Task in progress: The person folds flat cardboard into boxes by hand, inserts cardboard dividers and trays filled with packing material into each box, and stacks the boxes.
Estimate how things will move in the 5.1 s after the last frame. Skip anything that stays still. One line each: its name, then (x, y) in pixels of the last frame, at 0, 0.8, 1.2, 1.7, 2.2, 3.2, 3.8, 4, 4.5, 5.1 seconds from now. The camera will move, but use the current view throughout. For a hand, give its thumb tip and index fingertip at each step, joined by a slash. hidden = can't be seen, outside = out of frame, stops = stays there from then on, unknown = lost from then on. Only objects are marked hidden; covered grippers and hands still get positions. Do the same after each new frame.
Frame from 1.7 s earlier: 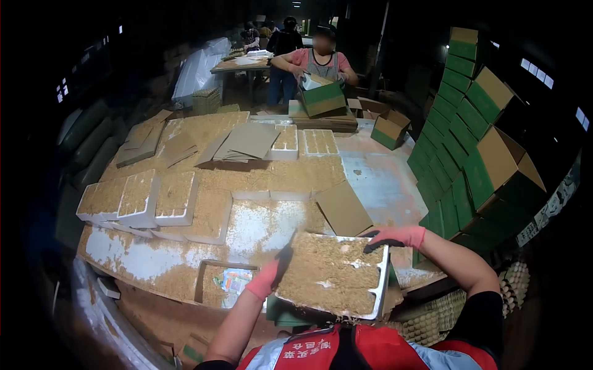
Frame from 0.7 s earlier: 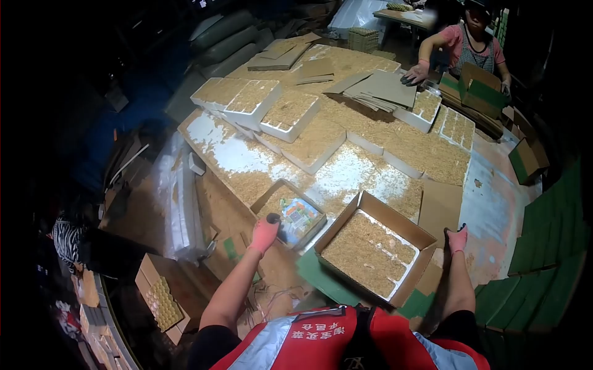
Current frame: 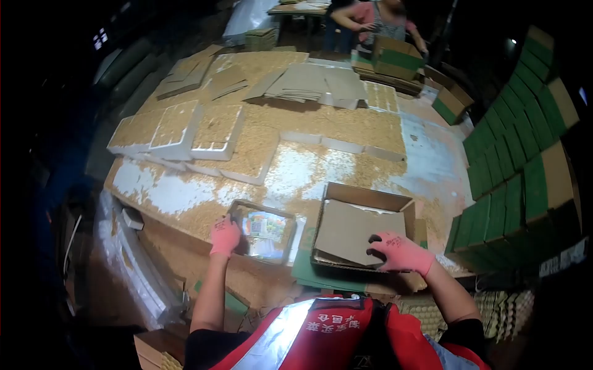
green and brown cardboard box: (363, 231) (355, 233) (402, 216) (562, 133) (565, 175) stops
green and brown cardboard box: hidden hidden hidden (465, 268) (465, 268) (332, 246) (353, 260) (345, 267) (320, 242) (299, 216)
small printed leaflet: (248, 225) (356, 239) hidden hidden hidden hidden hidden hidden hidden hidden
left hand: (234, 223)/(229, 217) (332, 232)/(324, 220) (368, 216)/(378, 215) (569, 136)/(565, 143) (532, 150)/(530, 140) (333, 220)/(335, 191) (309, 265)/(308, 257) (333, 269)/(324, 246) (325, 233)/(329, 217) (267, 224)/(268, 203)
right hand: (379, 268)/(372, 249) (386, 241)/(388, 229) (446, 217)/(455, 197) (569, 237)/(570, 231) (558, 253)/(565, 252) (419, 216)/(424, 196) (374, 175)/(367, 165) (377, 200)/(376, 190) (356, 194)/(357, 172) (341, 228)/(348, 215)

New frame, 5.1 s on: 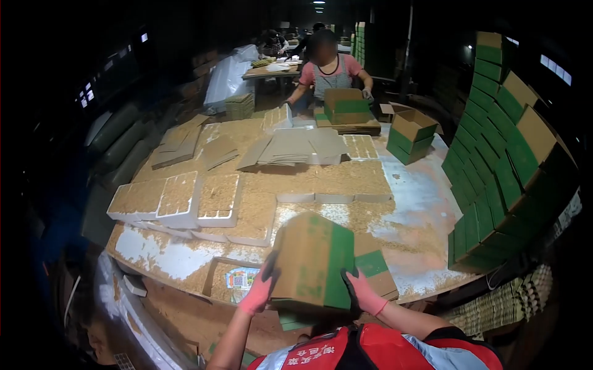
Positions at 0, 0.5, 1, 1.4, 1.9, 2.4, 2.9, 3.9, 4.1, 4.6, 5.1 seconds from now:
green and brown cardboard box: (312, 264) (330, 248) (326, 249) (327, 244) (322, 254) (324, 251) (319, 251) (319, 251) (319, 251) (318, 252) (459, 157)
foam tray filled with husks: (369, 180) (369, 180) (368, 182) (382, 182) (321, 255) (320, 261) (320, 261) hidden hidden hidden hidden
cardboard divider sheet: hidden hidden hidden hidden hidden (285, 133) (283, 140) (317, 253) (324, 250) (320, 254) hidden
small printed leaflet: hidden hidden hidden hidden hidden hidden hidden (286, 231) (308, 257) (310, 259) hidden
left hand: (287, 274)/(283, 257) (285, 258)/(281, 251) (294, 248)/(285, 238) (295, 240)/(290, 231) (282, 242)/(283, 239) (286, 243)/(280, 235) (261, 253)/(260, 251) (274, 253)/(274, 239) (301, 269)/(305, 253) (296, 261)/(293, 250) (428, 172)/(444, 170)
right hand: (350, 267)/(352, 256) (343, 268)/(330, 259) (385, 190)/(393, 191) (415, 180)/(410, 177) (343, 234)/(342, 223) (307, 222)/(307, 217) (291, 161)/(292, 153) (344, 254)/(344, 252) (351, 252)/(348, 247) (340, 254)/(353, 246) (557, 188)/(571, 184)

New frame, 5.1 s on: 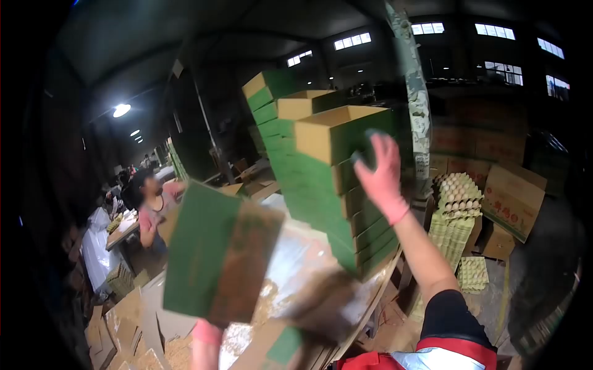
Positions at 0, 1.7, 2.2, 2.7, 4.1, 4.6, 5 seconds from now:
green and brown cardboard box: (222, 254) (333, 110) stops
green and brown cardboard box: (283, 347) hidden hidden hidden outside outside outside

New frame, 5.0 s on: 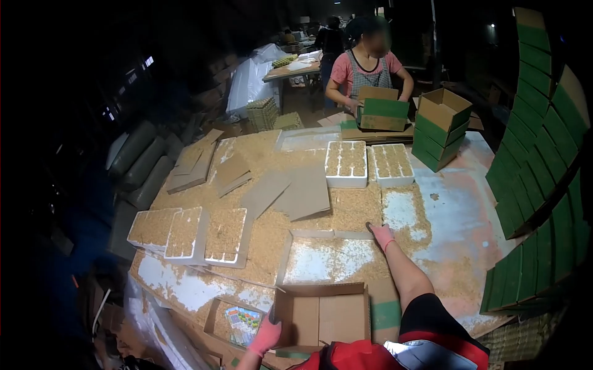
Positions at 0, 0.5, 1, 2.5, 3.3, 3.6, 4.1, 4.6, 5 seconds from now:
green and brown cardboard box: (322, 316) (325, 314) (328, 309) (328, 307) (328, 307) (323, 307) (375, 273) hidden hidden
foam tray filled with husks: (358, 211) (383, 235) (337, 337) (290, 330) hidden hidden hidden hidden hidden
cardboard divider sheet: (309, 191) (309, 191) (309, 191) (290, 287) (310, 327) (310, 327) hidden hidden hidden
small printed leaflet: hidden hidden hidden (222, 318) (298, 330) (298, 330) hidden hidden hidden
left hand: (280, 321)/(276, 305) (278, 322)/(275, 306) (294, 300)/(301, 300) (225, 315)/(222, 316) (275, 326)/(277, 309) (294, 320)/(290, 310) (326, 294)/(354, 290) unknown
right hand: (371, 224)/(387, 223) (406, 257)/(410, 247) (389, 303)/(394, 301) (336, 307)/(325, 303) (382, 308)/(379, 298) (343, 323)/(362, 305) (504, 336)/(524, 302) unknown

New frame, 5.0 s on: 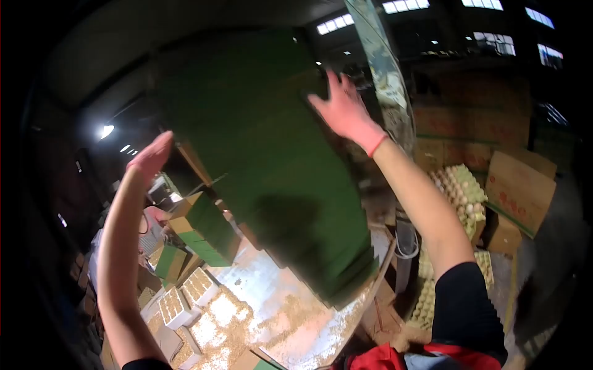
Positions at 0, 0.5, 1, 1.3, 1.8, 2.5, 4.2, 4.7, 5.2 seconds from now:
stack of green cardboard boxes: (296, 199) (286, 186) (294, 169) (303, 168) (277, 235) hidden hidden hidden hidden
left hand: (166, 128)/(180, 134) (302, 278)/(324, 277) (329, 262)/(334, 260) (332, 250)/(335, 249) (290, 345)/(286, 343) outside unknown
right hand: (307, 99)/(332, 71) (212, 72)/(225, 53) (294, 50)/(295, 32) (308, 63)/(308, 49) (281, 189)/(268, 172) outside/(269, 367) unknown

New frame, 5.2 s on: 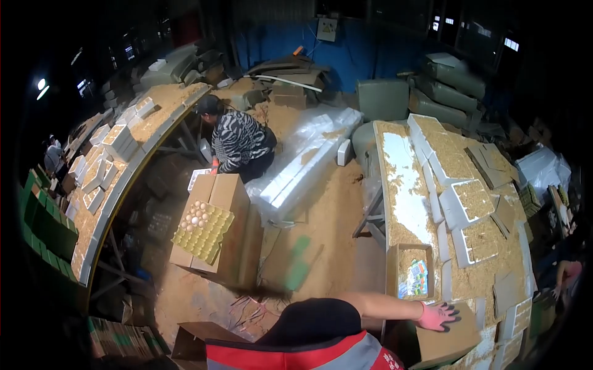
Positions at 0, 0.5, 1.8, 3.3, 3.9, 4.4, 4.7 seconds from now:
green and brown cardboard box: (440, 340) (432, 346) (421, 351) (446, 348) stops
foam tray filled with husks: (477, 244) (477, 244) (485, 255) (464, 335) stops
cardboard divider sheet: hidden hidden (523, 272) (523, 272) (507, 279) (473, 336) (454, 347)
small printed leaflet: hidden hidden hidden hidden hidden (417, 273) (429, 273)
left hand: (440, 332)/(456, 315) (438, 312)/(433, 306) (416, 336)/(424, 323) (440, 296)/(444, 286) (417, 277)/(417, 271) (411, 273)/(408, 266) (428, 265)/(427, 259)
right hand: (480, 367)/(485, 369) (433, 357)/(438, 356) (487, 272)/(482, 271) (498, 311)/(496, 310) (490, 288)/(496, 286) (480, 357)/(482, 350) (461, 360)/(462, 356)

